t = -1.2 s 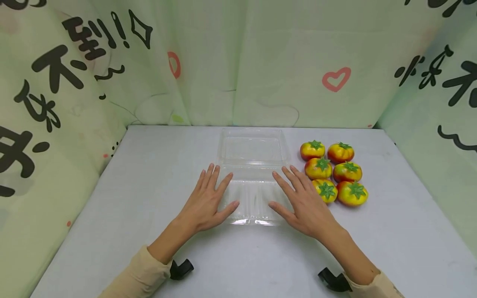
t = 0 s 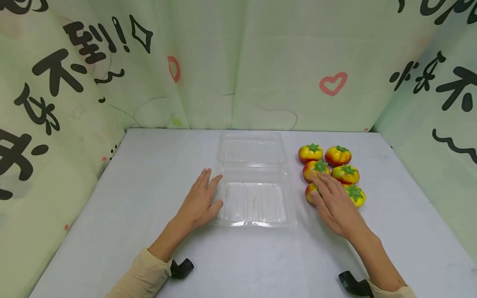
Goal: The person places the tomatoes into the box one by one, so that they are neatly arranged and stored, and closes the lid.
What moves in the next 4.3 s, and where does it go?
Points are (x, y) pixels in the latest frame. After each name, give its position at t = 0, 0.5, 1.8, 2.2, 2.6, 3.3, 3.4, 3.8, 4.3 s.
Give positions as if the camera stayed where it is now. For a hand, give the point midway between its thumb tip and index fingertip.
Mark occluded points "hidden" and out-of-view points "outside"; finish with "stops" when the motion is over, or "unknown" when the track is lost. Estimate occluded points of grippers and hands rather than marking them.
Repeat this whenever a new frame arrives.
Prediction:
red and yellow tomato: (314, 193) (317, 194) (310, 183) (301, 180) (291, 178) (273, 178) (271, 178) (266, 177) (258, 177)
right hand: (314, 185) (314, 193) (309, 184) (301, 181) (292, 178) (274, 179) (272, 178) (267, 178) (260, 177)

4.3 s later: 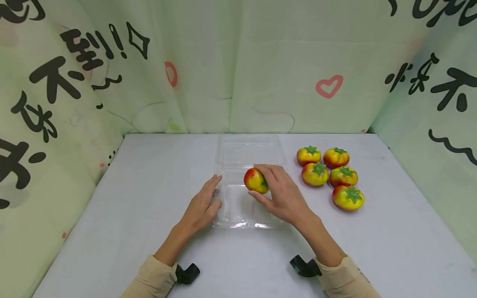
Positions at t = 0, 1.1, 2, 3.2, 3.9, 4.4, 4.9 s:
red and yellow tomato: (256, 180) (239, 183) (235, 185) (232, 190) (237, 210) stops
right hand: (258, 180) (243, 182) (238, 185) (246, 177) (257, 170) (273, 161) (289, 156)

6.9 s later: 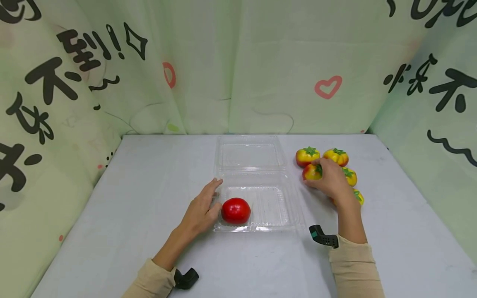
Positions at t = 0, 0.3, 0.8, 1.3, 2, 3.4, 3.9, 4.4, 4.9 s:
red and yellow tomato: (313, 173) (314, 173) (314, 174) (313, 170) (301, 164) (261, 171) (254, 176) (246, 181) (240, 185)
right hand: (314, 172) (315, 172) (315, 172) (313, 169) (305, 164) (265, 172) (258, 176) (250, 182) (244, 185)

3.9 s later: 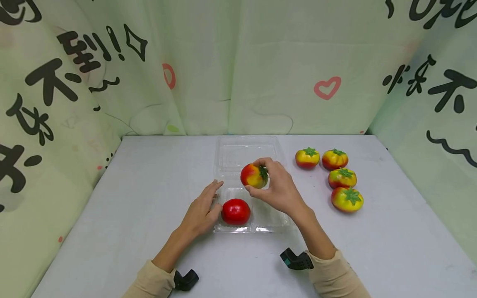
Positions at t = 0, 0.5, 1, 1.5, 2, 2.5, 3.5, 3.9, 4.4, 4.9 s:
red and yellow tomato: (253, 176) (246, 182) (239, 185) (236, 188) (234, 189) stops
right hand: (258, 177) (249, 182) (243, 185) (241, 187) (239, 188) (242, 185) (275, 179) (289, 180) (299, 181) (311, 181)

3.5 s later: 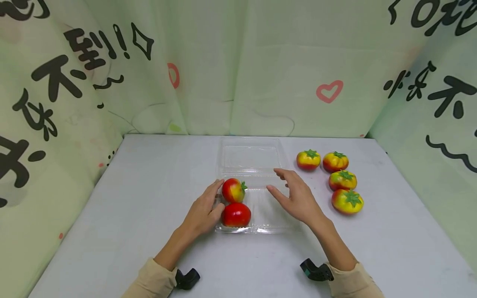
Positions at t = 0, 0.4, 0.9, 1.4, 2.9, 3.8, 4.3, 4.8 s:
red and yellow tomato: (347, 201) (347, 201) (347, 201) (347, 201) (348, 198) (357, 201) (353, 198) (344, 190)
right hand: (277, 180) (290, 181) (300, 182) (312, 182) (345, 190) (355, 197) (352, 193) (342, 187)

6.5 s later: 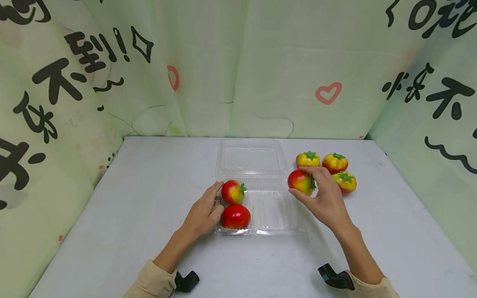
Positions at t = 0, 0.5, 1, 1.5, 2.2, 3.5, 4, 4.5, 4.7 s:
red and yellow tomato: (301, 182) (288, 184) (277, 186) (269, 189) (257, 191) stops
right hand: (300, 180) (288, 183) (277, 185) (269, 187) (257, 189) (264, 183) (278, 175) (289, 170) (293, 168)

